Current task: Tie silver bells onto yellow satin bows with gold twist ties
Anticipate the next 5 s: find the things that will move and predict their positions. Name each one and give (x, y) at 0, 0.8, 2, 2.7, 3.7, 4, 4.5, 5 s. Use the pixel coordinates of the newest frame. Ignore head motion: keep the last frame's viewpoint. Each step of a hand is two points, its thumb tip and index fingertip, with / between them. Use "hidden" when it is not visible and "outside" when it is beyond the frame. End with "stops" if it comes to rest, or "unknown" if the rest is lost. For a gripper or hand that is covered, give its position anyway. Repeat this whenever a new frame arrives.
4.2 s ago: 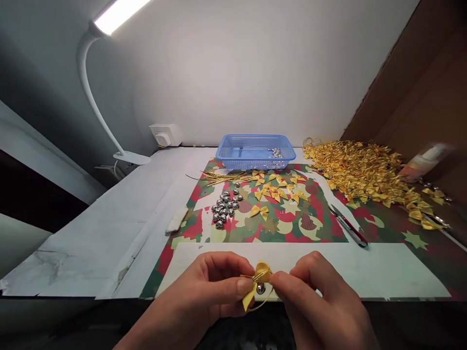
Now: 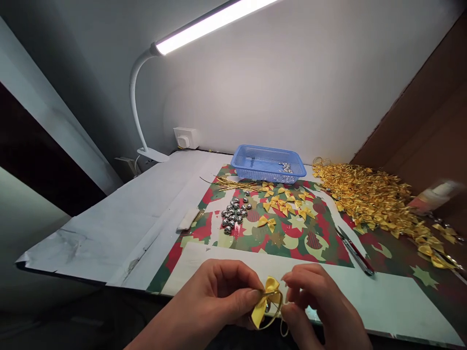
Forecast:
yellow satin bow with silver bell and gold tie: (268, 298) (264, 304) (260, 307) (259, 309) (261, 299) (263, 295) (261, 291) (260, 291)
left hand: (272, 293)/(267, 300) (270, 302)/(272, 310) (261, 292)/(267, 312) (254, 298)/(267, 320) (258, 292)/(268, 309) (261, 294)/(271, 310) (262, 291)/(265, 300) (263, 291)/(260, 295)
right hand: (285, 302)/(282, 293) (276, 292)/(277, 309) (279, 297)/(272, 309) (278, 298)/(268, 308) (281, 299)/(272, 311) (280, 296)/(272, 310) (278, 299)/(269, 306) (276, 292)/(268, 296)

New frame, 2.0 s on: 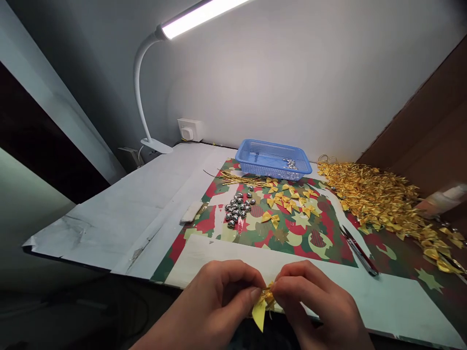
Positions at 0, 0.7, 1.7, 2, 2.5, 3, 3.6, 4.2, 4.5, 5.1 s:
yellow satin bow with silver bell and gold tie: (264, 301) (263, 303) (266, 293) (268, 290) (265, 285) (264, 286) (263, 287) (262, 293) (262, 291) (263, 281)
left hand: (266, 287)/(271, 306) (259, 291)/(271, 314) (264, 286)/(272, 303) (267, 289)/(276, 304) (266, 285)/(270, 294) (268, 286)/(265, 289) (265, 283)/(255, 275) (272, 288)/(260, 282) (267, 287)/(257, 284) (266, 273)/(256, 268)
right hand: (283, 292)/(276, 303) (282, 293)/(273, 302) (285, 294)/(276, 306) (284, 291)/(276, 305) (281, 293)/(273, 300) (281, 287)/(273, 290) (277, 296)/(272, 298) (276, 290)/(266, 295) (274, 286)/(267, 298) (274, 289)/(264, 293)

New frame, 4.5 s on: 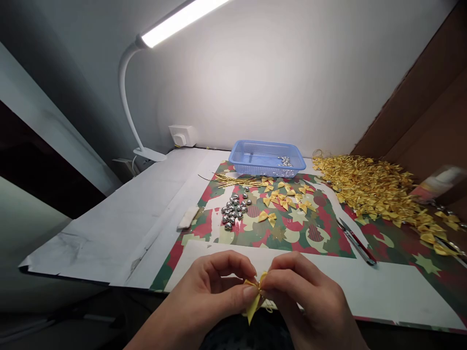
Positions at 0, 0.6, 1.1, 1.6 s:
yellow satin bow with silver bell and gold tie: (258, 293) (259, 282) stops
left hand: (262, 288)/(253, 286) (260, 274)/(251, 270) (259, 275)/(252, 267) (258, 278)/(252, 269)
right hand: (270, 286)/(263, 299) (271, 289)/(261, 294) (276, 285)/(261, 289) (276, 286)/(265, 300)

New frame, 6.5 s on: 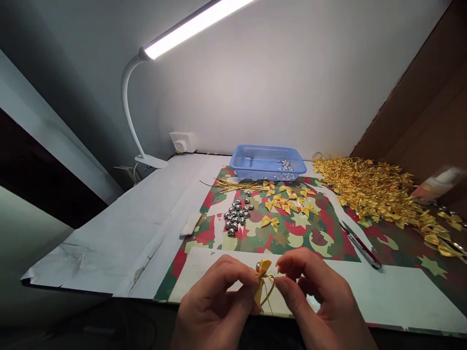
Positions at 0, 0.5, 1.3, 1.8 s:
right hand: (278, 278)/(273, 278) (274, 271)/(272, 300) (278, 264)/(269, 278) (277, 276)/(268, 282)

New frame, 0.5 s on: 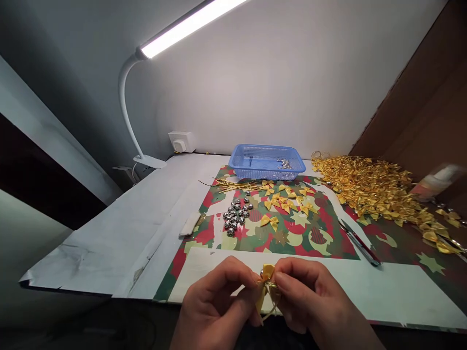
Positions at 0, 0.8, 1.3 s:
yellow satin bow with silver bell and gold tie: (266, 283) (258, 276) (258, 275)
right hand: (274, 270)/(272, 299) (277, 263)/(269, 278) (277, 275)/(268, 282)

